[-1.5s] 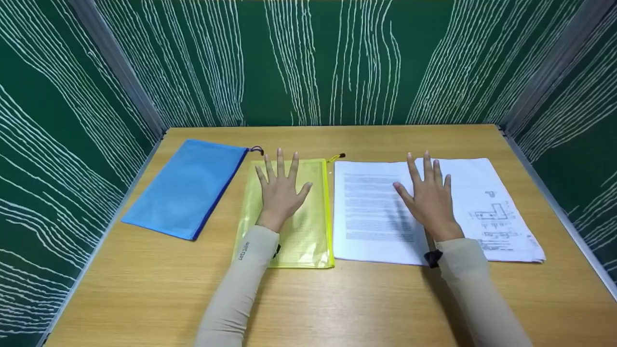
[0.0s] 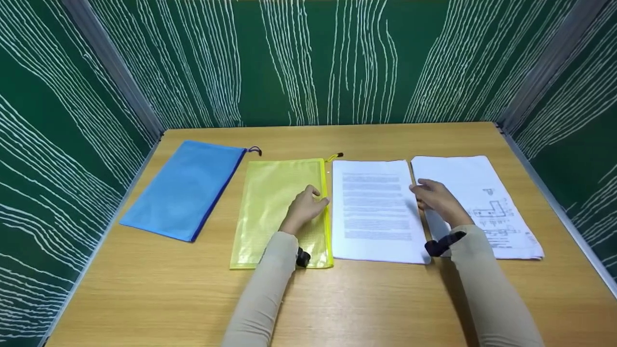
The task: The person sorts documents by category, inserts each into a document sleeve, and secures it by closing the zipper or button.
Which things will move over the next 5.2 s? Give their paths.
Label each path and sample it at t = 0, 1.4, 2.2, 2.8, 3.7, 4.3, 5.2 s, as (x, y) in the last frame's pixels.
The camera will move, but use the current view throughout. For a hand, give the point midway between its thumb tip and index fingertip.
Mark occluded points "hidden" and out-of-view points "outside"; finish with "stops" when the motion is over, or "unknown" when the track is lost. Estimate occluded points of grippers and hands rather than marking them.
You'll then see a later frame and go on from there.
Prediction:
right hand: (426, 180) (424, 196) (424, 197) (426, 195) (428, 194) (427, 190) (422, 192)

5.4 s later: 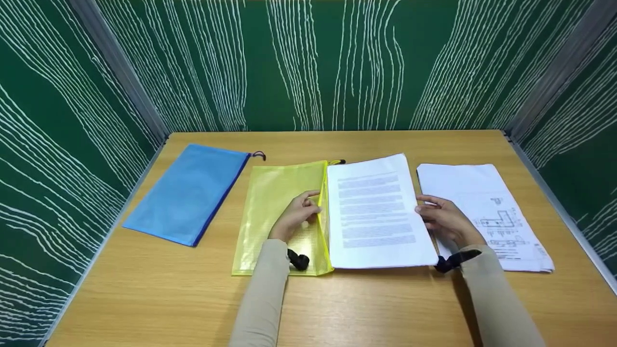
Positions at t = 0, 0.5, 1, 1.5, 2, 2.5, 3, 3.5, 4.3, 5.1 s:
white printed text document: (376, 212) (375, 212) (373, 210) (371, 209) (369, 207) (364, 209) (359, 209) (355, 210) (345, 213) (338, 214)
right hand: (427, 201) (427, 200) (425, 196) (421, 194) (420, 192) (415, 194) (410, 195) (407, 196) (395, 199) (390, 200)

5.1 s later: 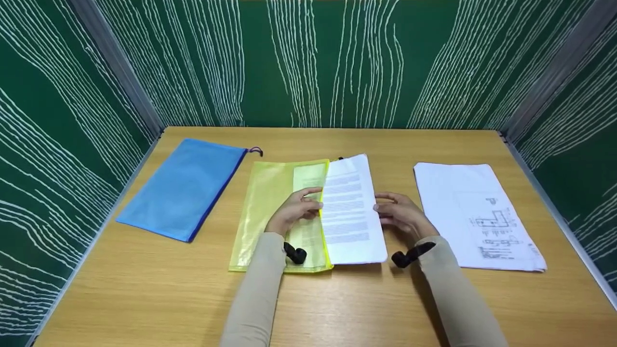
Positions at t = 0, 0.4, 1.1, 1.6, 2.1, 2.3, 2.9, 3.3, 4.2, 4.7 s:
white printed text document: (335, 212) (331, 213) (323, 212) (318, 213) (314, 213) (312, 213) (308, 213) (305, 213) (299, 214) (296, 214)
right hand: (386, 199) (382, 200) (373, 201) (369, 201) (365, 202) (363, 201) (359, 201) (355, 202) (350, 204) (347, 204)

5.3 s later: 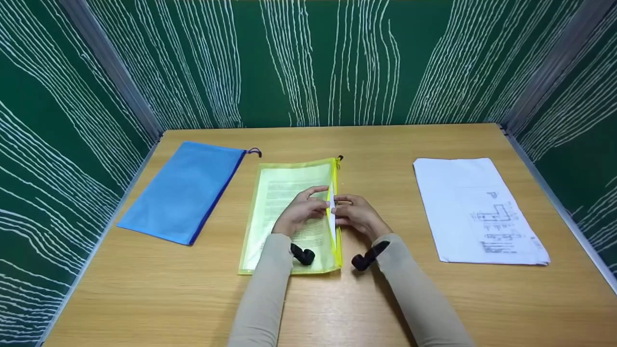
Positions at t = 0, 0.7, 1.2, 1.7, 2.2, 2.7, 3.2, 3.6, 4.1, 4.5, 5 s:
left hand: (342, 194) (345, 197) (348, 201) (348, 197) (339, 181) (341, 175) (341, 176) (339, 180) unknown
right hand: (344, 203) (349, 203) (358, 199) (362, 193) (367, 183) (366, 170) (362, 167) (359, 163) (353, 160) (351, 161) (359, 164)

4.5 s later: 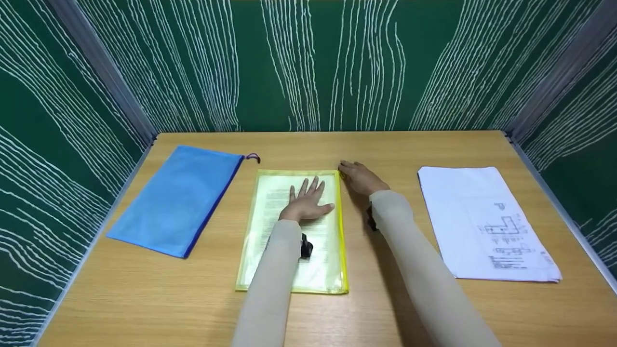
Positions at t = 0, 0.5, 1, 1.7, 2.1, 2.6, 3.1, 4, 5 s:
right hand: (354, 169) (362, 172) (371, 177) (370, 181) (368, 187) (366, 189) (368, 193) (372, 198) (375, 202)

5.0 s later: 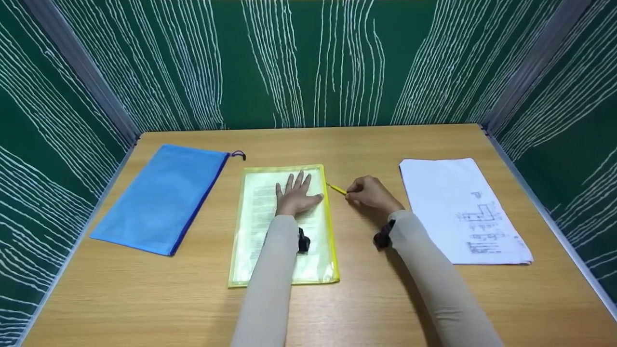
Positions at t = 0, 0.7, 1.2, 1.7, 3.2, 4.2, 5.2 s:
right hand: (358, 194) (361, 196) (361, 198) (363, 200) (370, 213) (374, 221) (378, 227)

